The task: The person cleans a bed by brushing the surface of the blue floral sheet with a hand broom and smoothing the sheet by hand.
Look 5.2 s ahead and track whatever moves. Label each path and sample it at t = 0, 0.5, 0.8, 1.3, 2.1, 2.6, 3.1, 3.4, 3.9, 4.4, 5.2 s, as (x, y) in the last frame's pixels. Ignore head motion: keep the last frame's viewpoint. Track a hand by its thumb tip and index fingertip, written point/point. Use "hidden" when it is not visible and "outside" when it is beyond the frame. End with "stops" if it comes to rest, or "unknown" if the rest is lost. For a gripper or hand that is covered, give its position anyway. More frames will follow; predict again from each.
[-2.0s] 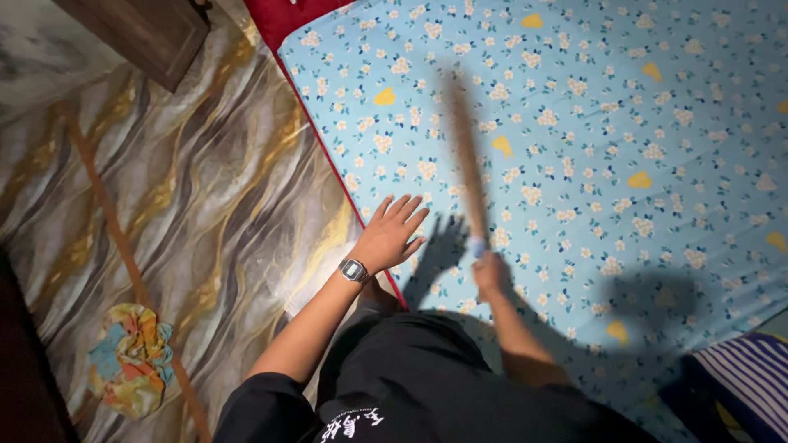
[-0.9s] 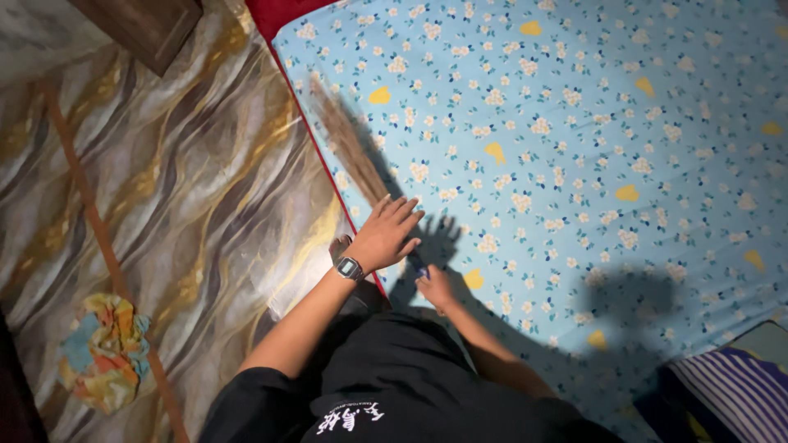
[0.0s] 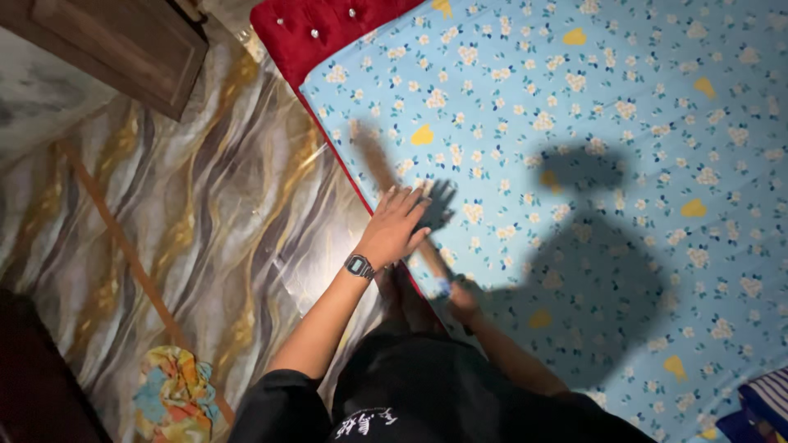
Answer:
brown stick hand broom: (412, 221) (559, 157) (523, 187) (428, 193) (363, 223) (584, 157) (356, 209) (496, 113) (376, 179) (521, 110) (396, 76)
left hand: (426, 231)/(426, 201) (418, 221)/(420, 191) (414, 225)/(410, 195) (459, 233)/(460, 201) (418, 202)/(416, 169) (404, 205)/(399, 173) (411, 191)/(410, 157) (413, 186)/(414, 152) (410, 170)/(415, 135) (375, 158)/(379, 126) (315, 139)/(311, 106)
right hand: (447, 291)/(450, 287) (520, 222)/(528, 229) (486, 248)/(493, 248) (493, 266)/(494, 256) (448, 272)/(443, 255) (520, 193)/(523, 200) (442, 257)/(442, 246) (488, 201)/(493, 195) (432, 241)/(432, 228) (484, 187)/(491, 186) (417, 163)/(422, 160)

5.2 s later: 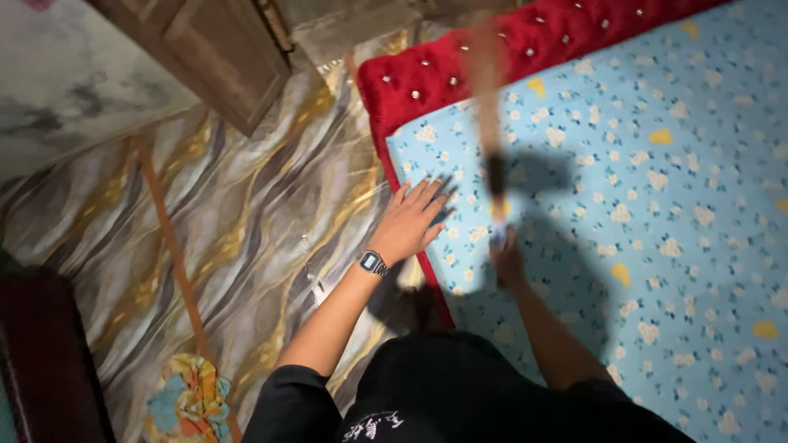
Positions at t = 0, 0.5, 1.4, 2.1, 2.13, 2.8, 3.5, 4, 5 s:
brown stick hand broom: (492, 154) (392, 184) (409, 203) (473, 229) (453, 236) (572, 241) (486, 249) (536, 264) (715, 360)
left hand: (441, 228)/(445, 197) (449, 223)/(452, 190) (472, 235)/(477, 209) (474, 255)/(480, 229) (475, 255)/(480, 228) (500, 296)/(508, 268) (532, 351)/(539, 323) (518, 380)/(526, 351) (615, 439)/(631, 412)
right hand: (498, 239)/(502, 236) (442, 265)/(441, 245) (470, 273)/(472, 255) (481, 294)/(481, 280) (477, 301)/(475, 286) (528, 291)/(536, 283) (502, 351)/(509, 342) (512, 366)/(519, 364) (629, 385)/(640, 391)

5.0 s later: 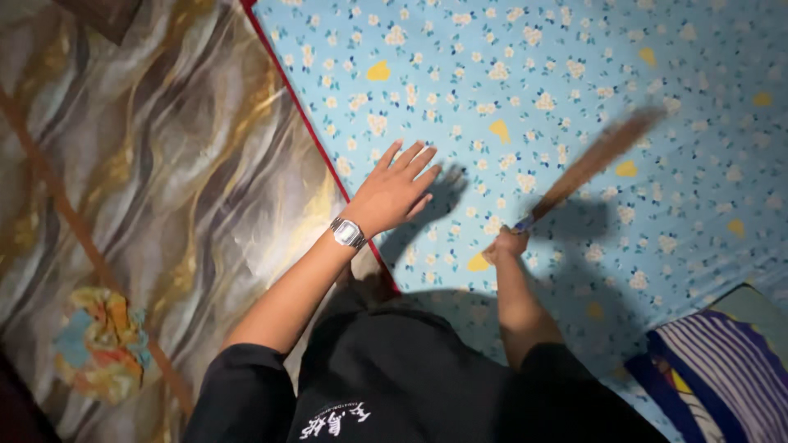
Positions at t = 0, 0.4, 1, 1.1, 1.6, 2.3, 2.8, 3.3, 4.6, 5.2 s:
brown stick hand broom: (571, 181) (378, 182) (568, 212) (530, 209) (364, 182) (413, 194) (518, 166) (374, 192) (378, 175) (479, 193)
left hand: (428, 197)/(437, 166) (460, 206)/(473, 173) (443, 206)/(453, 171) (439, 204)/(449, 169) (434, 204)/(446, 172) (427, 211)/(440, 177) (431, 211)/(445, 177) (433, 205)/(446, 174) (444, 218)/(460, 189) (464, 270)/(476, 242)
right hand: (504, 221)/(515, 225) (418, 270)/(424, 259) (499, 231)/(504, 236) (471, 243)/(472, 246) (428, 264)/(430, 256) (423, 283)/(430, 274) (482, 246)/(494, 241) (416, 270)/(422, 262) (416, 278)/(423, 268) (452, 291)/(463, 284)

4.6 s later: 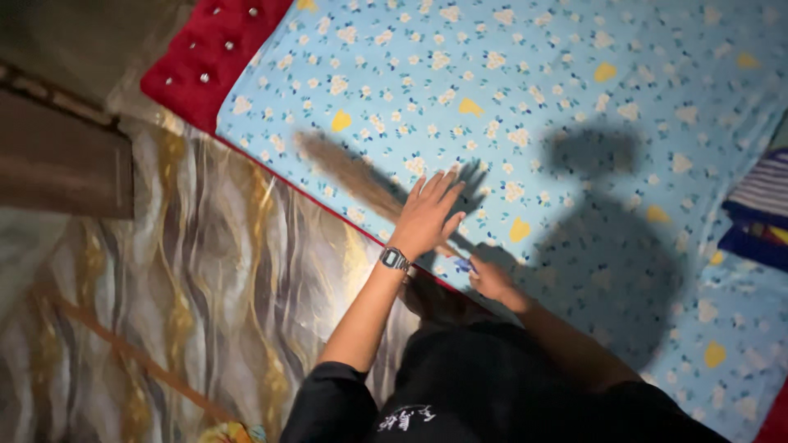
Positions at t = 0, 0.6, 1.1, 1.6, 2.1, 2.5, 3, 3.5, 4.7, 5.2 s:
brown stick hand broom: (388, 207) (483, 173) (625, 188) (517, 246) (620, 203) (570, 237) (573, 212) (533, 248) (472, 255) (589, 248)
left hand: (462, 216)/(462, 184) (505, 251)/(502, 221) (619, 293)/(620, 262) (644, 300)/(653, 268) (636, 297)/(646, 265) (631, 300)/(640, 269) (632, 300)/(641, 268) (629, 299)/(636, 268) (580, 303)/(586, 272) (562, 308)/(564, 279)
right hand: (470, 276)/(471, 264) (508, 270)/(515, 259) (604, 278)/(615, 274) (556, 324)/(554, 312) (603, 289)/(611, 276) (572, 315)/(575, 308) (595, 306)/(598, 295) (557, 328)/(558, 314) (547, 331)/(543, 314) (562, 316)/(568, 312)

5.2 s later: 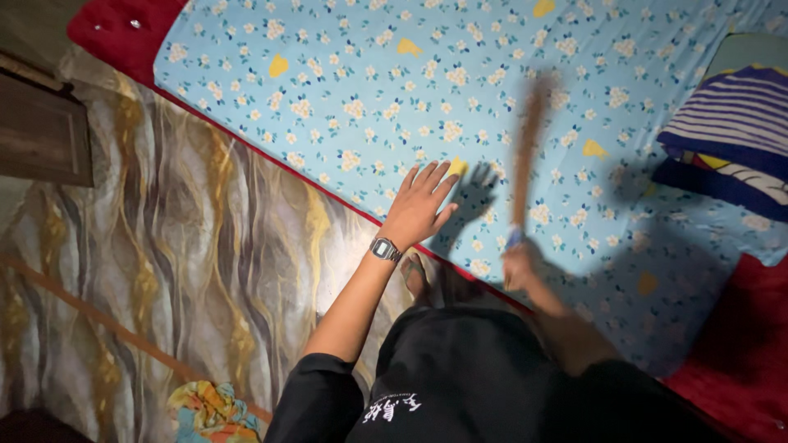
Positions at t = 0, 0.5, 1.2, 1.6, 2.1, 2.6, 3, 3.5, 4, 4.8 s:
brown stick hand broom: (522, 178) (400, 201) (635, 207) (475, 265) (553, 219) (607, 187) (501, 244) (637, 176) (477, 222) (432, 231)
left hand: (455, 206)/(454, 176) (500, 218)/(501, 187) (602, 274)/(606, 245) (640, 272)/(653, 242) (639, 276)/(649, 246) (651, 275)/(667, 243) (661, 269)/(678, 239) (647, 263)/(663, 230) (621, 243)/(632, 211) (573, 199)/(582, 167)
right hand: (498, 247)/(505, 244) (478, 275)/(484, 266) (594, 279)/(605, 274) (567, 319)/(561, 311) (569, 295)/(569, 288) (593, 275)/(595, 261) (562, 311)/(559, 298) (596, 251)/(598, 250) (555, 294)/(549, 282) (520, 280)/(521, 271)

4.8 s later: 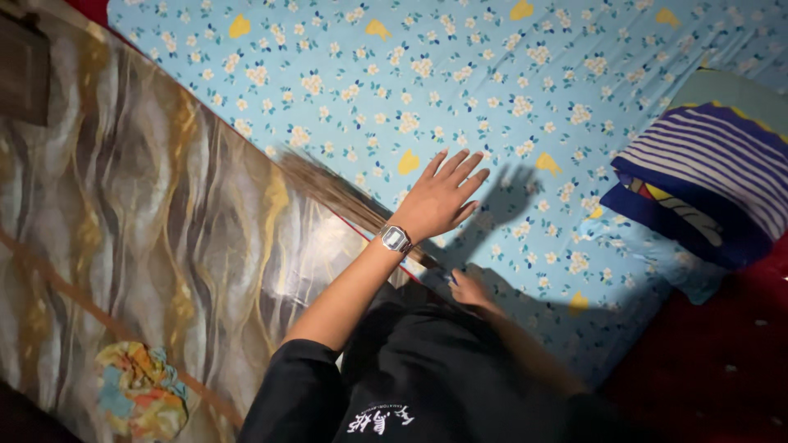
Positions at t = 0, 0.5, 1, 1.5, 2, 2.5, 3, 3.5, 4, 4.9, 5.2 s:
brown stick hand broom: (372, 221) (535, 182) (393, 167) (493, 154) (394, 155) (515, 158) (408, 137) (440, 145) (324, 139) (478, 46) (432, 90)
left hand: (475, 204)/(486, 172) (418, 200)/(427, 164) (419, 192)/(429, 158) (443, 173)/(451, 140) (447, 159)/(458, 124) (400, 150)/(405, 115) (395, 153)/(400, 118) (369, 147)/(369, 112) (341, 120)/(343, 85) (302, 99)/(299, 64) (309, 92)/(304, 58)
right hand: (451, 283)/(455, 275) (480, 241)/(479, 247) (446, 257)/(448, 244) (463, 235)/(471, 230) (444, 238)/(446, 222) (459, 213)/(468, 213) (444, 216)/(447, 202) (427, 223)/(432, 216) (393, 221)/(395, 206) (445, 139)/(453, 135) (418, 161)/(422, 158)

